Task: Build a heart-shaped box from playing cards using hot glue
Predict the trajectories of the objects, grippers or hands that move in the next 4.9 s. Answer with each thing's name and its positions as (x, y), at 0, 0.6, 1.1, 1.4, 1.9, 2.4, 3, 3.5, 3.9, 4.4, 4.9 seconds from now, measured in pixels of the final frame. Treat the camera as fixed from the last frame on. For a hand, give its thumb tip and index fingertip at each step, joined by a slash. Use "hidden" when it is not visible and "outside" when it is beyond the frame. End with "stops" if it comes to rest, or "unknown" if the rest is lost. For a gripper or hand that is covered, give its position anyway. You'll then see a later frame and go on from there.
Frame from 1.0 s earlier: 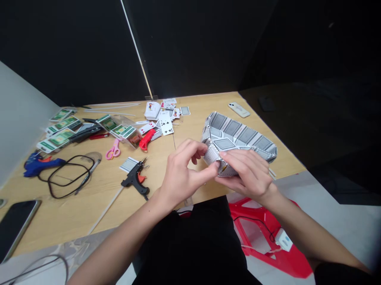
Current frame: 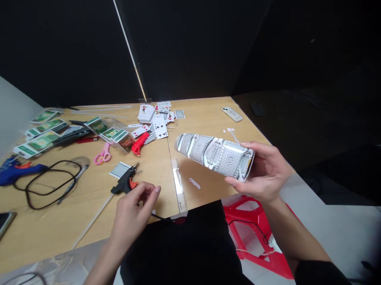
heart-shaped playing card box: (215, 155) (219, 147) (207, 146) (204, 150) (207, 149) stops
four of clubs playing card: (161, 130) (161, 130) (161, 130) (161, 130) (161, 130) (161, 130) (161, 130) (161, 130) (163, 131) (188, 171) (210, 197)
left hand: (159, 189)/(154, 197) (148, 196)/(145, 203) (150, 198)/(148, 205) (152, 198)/(150, 205) (155, 198)/(152, 204) (166, 201)/(164, 212) (165, 173)/(167, 177) (165, 138)/(164, 140) (169, 139)/(163, 138) (173, 180)/(179, 181) (187, 216)/(191, 196)
right hand: (226, 173)/(242, 145) (204, 170)/(204, 162) (198, 169)/(194, 167) (196, 180)/(194, 166) (236, 171)/(239, 179) (218, 177)/(216, 177) (193, 191)/(191, 192) (192, 191)/(189, 194) (192, 192)/(188, 194) (203, 191)/(193, 186) (207, 199)/(208, 185)

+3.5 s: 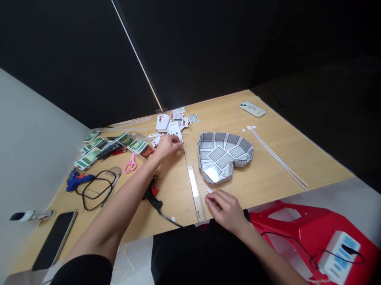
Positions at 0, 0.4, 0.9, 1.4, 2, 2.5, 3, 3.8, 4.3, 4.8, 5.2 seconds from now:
four of clubs playing card: (177, 136) (179, 137) (202, 181) (229, 207) (218, 185) (215, 202) stops
clear plastic ruler: (196, 193) (196, 193) (196, 193) (197, 193) (195, 193) (203, 198) (200, 196) stops
left hand: (180, 144)/(179, 146) (185, 144)/(179, 144) (187, 190)/(193, 191) (207, 225)/(209, 204) (201, 227)/(200, 206) (208, 233)/(207, 212) (210, 226)/(203, 197) (208, 222)/(204, 198) stops
right hand: (210, 200)/(207, 202) (209, 200)/(206, 203) (220, 203)/(210, 195) (226, 209)/(227, 193) (214, 187)/(216, 177) (214, 203)/(217, 195) (213, 201)/(216, 189) stops

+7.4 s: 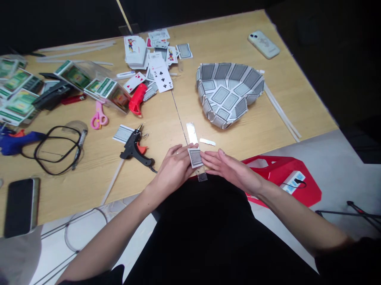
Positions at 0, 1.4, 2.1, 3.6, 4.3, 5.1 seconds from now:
four of clubs playing card: (196, 158) (212, 160) (219, 152) (214, 154) (201, 157) (200, 156)
clear plastic ruler: (195, 150) (198, 154) (205, 155) (202, 153) stops
left hand: (200, 165)/(202, 155) (202, 171)/(203, 155) (217, 185)/(212, 152) (208, 172)/(208, 157) (208, 173)/(207, 162) (209, 174)/(206, 162)
right hand: (216, 151)/(201, 150) (205, 156)/(210, 153) (227, 146)/(231, 145) (218, 154)/(218, 142) (211, 137)/(202, 150) (221, 156)/(209, 158)

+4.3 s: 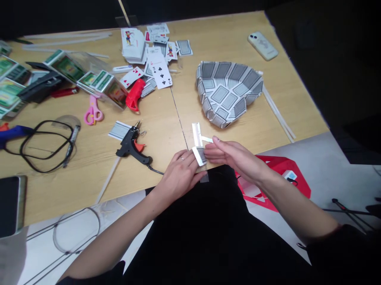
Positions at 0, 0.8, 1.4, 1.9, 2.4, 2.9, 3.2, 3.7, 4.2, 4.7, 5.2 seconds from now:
four of clubs playing card: (200, 156) (199, 155) (206, 151) (215, 147) (224, 157) (229, 172) (227, 170) (224, 169) (224, 169) (222, 169) (219, 165)
clear plastic ruler: (199, 150) (199, 151) (200, 153) (190, 144) (187, 134) stops
left hand: (207, 172)/(205, 160) (207, 173)/(204, 161) (206, 173)/(207, 158) (207, 169)/(203, 137) (219, 165)/(231, 140) (228, 181)/(232, 156) (222, 179)/(233, 149) (221, 179)/(228, 150) (222, 178)/(227, 151) (220, 177)/(228, 148) (217, 174)/(225, 144)
right hand: (211, 136)/(202, 149) (220, 155)/(208, 157) (207, 155)/(201, 142) (219, 152)/(220, 151) (243, 145)/(240, 139) (236, 155)/(227, 158) (237, 152)/(235, 148) (230, 151)/(226, 156) (234, 156)/(225, 156) (228, 155)/(219, 158) (227, 149)/(218, 146)

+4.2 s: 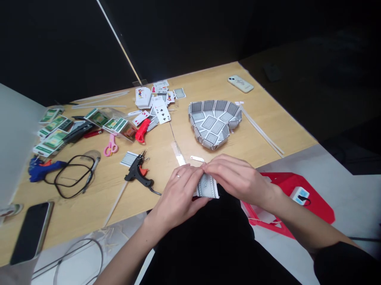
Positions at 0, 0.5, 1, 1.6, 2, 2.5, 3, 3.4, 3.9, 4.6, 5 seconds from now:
heart-shaped playing card box: (214, 122) (214, 122) (214, 122) (214, 122) (214, 122) (214, 122) (214, 121) (208, 129) (211, 138) (214, 134) (216, 129)
four of clubs playing card: (207, 186) (206, 186) (203, 183) (197, 176) (199, 179) (198, 180) (192, 180) (185, 170) (185, 162) (168, 145) (187, 131)
left hand: (210, 196)/(209, 171) (208, 195)/(209, 168) (206, 192)/(206, 165) (199, 185)/(197, 159) (202, 185)/(197, 164) (203, 192)/(199, 169) (200, 190)/(191, 168) (196, 180)/(185, 157) (195, 166)/(183, 153) (170, 155)/(173, 141) (190, 145)/(188, 127)
right hand: (213, 175)/(203, 174) (209, 174)/(201, 177) (207, 169)/(199, 167) (209, 157)/(204, 159) (200, 169)/(190, 168) (220, 142)/(218, 147) (227, 136)/(223, 138) (217, 146)/(218, 143) (212, 159)/(208, 159) (215, 151)/(203, 145) (213, 146)/(196, 127)

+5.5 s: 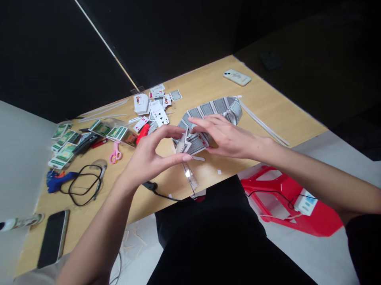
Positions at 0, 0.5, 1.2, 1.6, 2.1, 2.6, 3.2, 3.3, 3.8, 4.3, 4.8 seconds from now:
heart-shaped playing card box: (208, 125) (207, 125) (205, 116) (204, 118) (210, 155) (212, 144) (207, 145) (206, 145) (206, 145) (206, 145) (213, 140)
four of clubs playing card: (183, 143) (187, 147) (181, 117) (170, 92) (174, 120) (187, 155) (188, 161) (187, 161) (190, 161) stops
left hand: (191, 159)/(186, 135) (196, 159)/(187, 143) (178, 135)/(180, 120) (163, 113)/(169, 93) (165, 133)/(171, 126) (184, 162)/(185, 153) (189, 165)/(186, 159) (189, 167)/(186, 159) (189, 165)/(189, 157) (192, 164)/(188, 161) (193, 163)/(187, 159)
right hand: (208, 142)/(185, 122) (202, 143)/(185, 136) (197, 129)/(185, 106) (190, 118)/(177, 86) (189, 139)/(189, 130) (195, 155)/(192, 149) unknown

